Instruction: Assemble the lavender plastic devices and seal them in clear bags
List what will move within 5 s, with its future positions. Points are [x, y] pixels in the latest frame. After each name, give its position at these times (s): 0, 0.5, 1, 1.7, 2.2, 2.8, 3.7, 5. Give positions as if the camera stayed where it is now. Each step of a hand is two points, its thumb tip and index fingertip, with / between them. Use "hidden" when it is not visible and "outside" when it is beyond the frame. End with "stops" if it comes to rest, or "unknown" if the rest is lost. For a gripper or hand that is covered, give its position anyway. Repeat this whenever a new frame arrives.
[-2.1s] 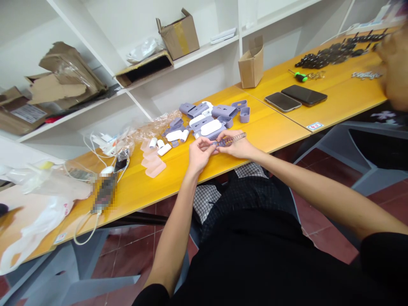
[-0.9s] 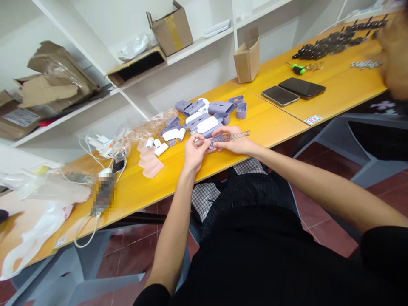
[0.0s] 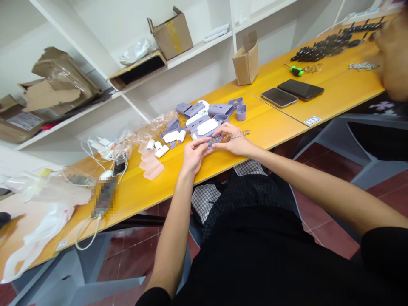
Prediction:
metal coil spring: [231, 136] [229, 138] [230, 136] [232, 136] [233, 135] [231, 141] [227, 148] [226, 152]
left hand: [211, 144]/[209, 140] [208, 143]/[209, 140] [208, 144]/[209, 141] [215, 144]/[215, 144] [212, 144]/[213, 145] [212, 146]/[213, 147] [216, 154]/[217, 141] [216, 157]/[213, 140]
right hand: [212, 146]/[213, 138] [213, 146]/[211, 140] [215, 144]/[214, 139] [213, 145]/[215, 140] [214, 147]/[215, 141] [216, 150]/[216, 145] [217, 151]/[220, 145] [216, 156]/[216, 152]

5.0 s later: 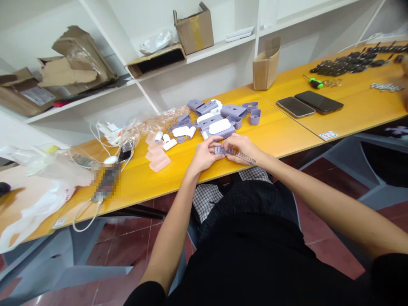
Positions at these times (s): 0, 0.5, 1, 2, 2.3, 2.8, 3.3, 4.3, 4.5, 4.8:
left hand: [226, 157]/[225, 140] [227, 156]/[225, 142] [223, 154]/[223, 146] [221, 154]/[223, 147] [222, 154]/[223, 148] [222, 154]/[223, 148] [223, 153]/[224, 150] [224, 154]/[223, 151] stops
right hand: [226, 157]/[226, 153] [228, 155]/[227, 152] [228, 154]/[227, 150] [227, 152]/[221, 147] [226, 152]/[221, 147] [225, 152]/[222, 147] [227, 148]/[226, 145] [226, 150]/[226, 147] stops

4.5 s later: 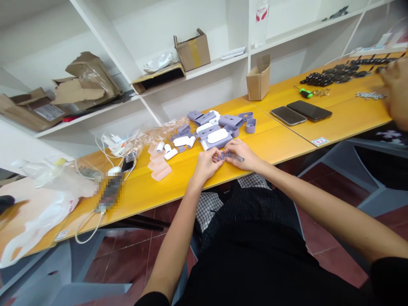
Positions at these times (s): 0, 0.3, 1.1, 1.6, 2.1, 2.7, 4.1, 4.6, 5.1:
metal coil spring: [233, 156] [232, 156] [232, 156] [234, 154] [234, 153] [235, 153] [236, 153] [229, 152] [226, 151]

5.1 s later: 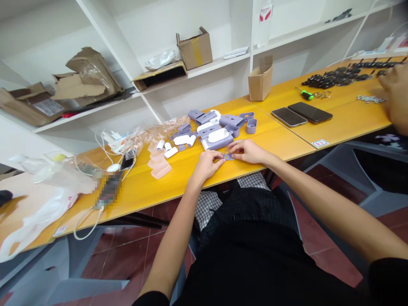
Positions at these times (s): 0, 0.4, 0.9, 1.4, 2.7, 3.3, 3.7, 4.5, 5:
metal coil spring: [226, 150] [222, 147] [220, 153] [223, 155] [220, 157] [223, 155] [222, 148] [224, 144] [224, 144]
left hand: [225, 160]/[225, 160] [224, 161]/[225, 162] [225, 161]/[222, 156] [225, 161]/[222, 154] [224, 159]/[222, 157] [227, 160]/[224, 157] [227, 160]/[226, 153] [212, 157]/[218, 153] [208, 157]/[203, 150]
right hand: [232, 156]/[227, 156] [232, 159]/[224, 158] [230, 159]/[221, 155] [230, 160]/[221, 159] [228, 163]/[225, 163] [228, 161]/[230, 162] [228, 161]/[233, 157] [238, 155]/[231, 148] [236, 150]/[236, 140]

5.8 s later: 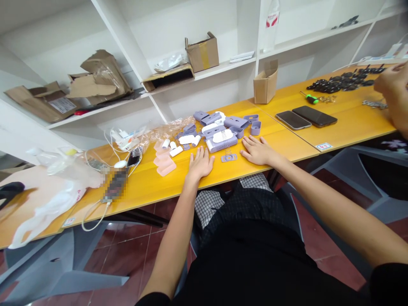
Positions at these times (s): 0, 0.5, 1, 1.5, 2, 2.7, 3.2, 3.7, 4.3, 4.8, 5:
metal coil spring: [227, 144] [227, 144] [227, 144] [227, 144] [227, 144] [241, 188] [224, 143] [224, 144] [223, 144] [225, 142] [223, 136]
small lavender oval plate: [229, 158] [229, 158] [229, 158] [229, 158] [229, 158] [220, 182] [212, 150] [211, 150] [212, 151] [212, 151] [210, 145]
hollow lavender plastic shell: [190, 130] [190, 130] [192, 125] [203, 115] [235, 119] [256, 115] [245, 127] [243, 132] [242, 134] [246, 139] [247, 138]
left hand: [213, 156]/[209, 149] [199, 156]/[196, 151] [197, 129]/[190, 121] [208, 123]/[199, 106] [238, 135]/[230, 108] [224, 181]/[240, 180] [221, 146]/[220, 145] [218, 149]/[218, 146] [219, 149]/[219, 146] [225, 153]/[223, 137] [214, 147]/[213, 133]
right hand: [240, 151]/[240, 140] [240, 151]/[239, 140] [239, 150]/[238, 141] [239, 147]/[237, 140] [245, 121]/[239, 117] [256, 118]/[259, 119] [248, 130]/[248, 128] [246, 132]/[245, 131] [242, 136]/[242, 134] [243, 145]/[237, 133] [245, 144]/[240, 130]

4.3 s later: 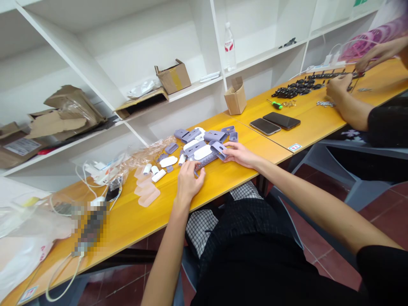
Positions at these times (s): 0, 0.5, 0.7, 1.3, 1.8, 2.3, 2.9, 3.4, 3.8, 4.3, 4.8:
metal coil spring: [205, 162] [205, 161] [202, 155] [205, 163] [203, 165] [209, 159] [211, 149] [213, 141] [214, 136] [209, 142] hidden
hollow lavender plastic shell: [219, 151] [223, 156] [224, 154] [223, 157] [224, 156] [231, 151] [241, 137] [241, 139] [240, 139] [238, 141] [235, 143]
left hand: [202, 169]/[201, 165] [207, 172]/[202, 157] [195, 168]/[192, 155] [201, 168]/[193, 157] [194, 166]/[193, 162] [195, 158]/[192, 148] [206, 161]/[202, 148] [207, 171]/[206, 148] [204, 165]/[197, 142] [203, 165]/[196, 142] [207, 169]/[204, 146]
right hand: [222, 152]/[221, 149] [223, 160]/[216, 149] [225, 159]/[218, 146] [223, 164]/[216, 149] [222, 164]/[215, 148] [228, 155]/[222, 141] [240, 138]/[243, 131] [243, 138]/[242, 131] [243, 139]/[241, 132] [242, 140]/[240, 133] [239, 145]/[236, 136]

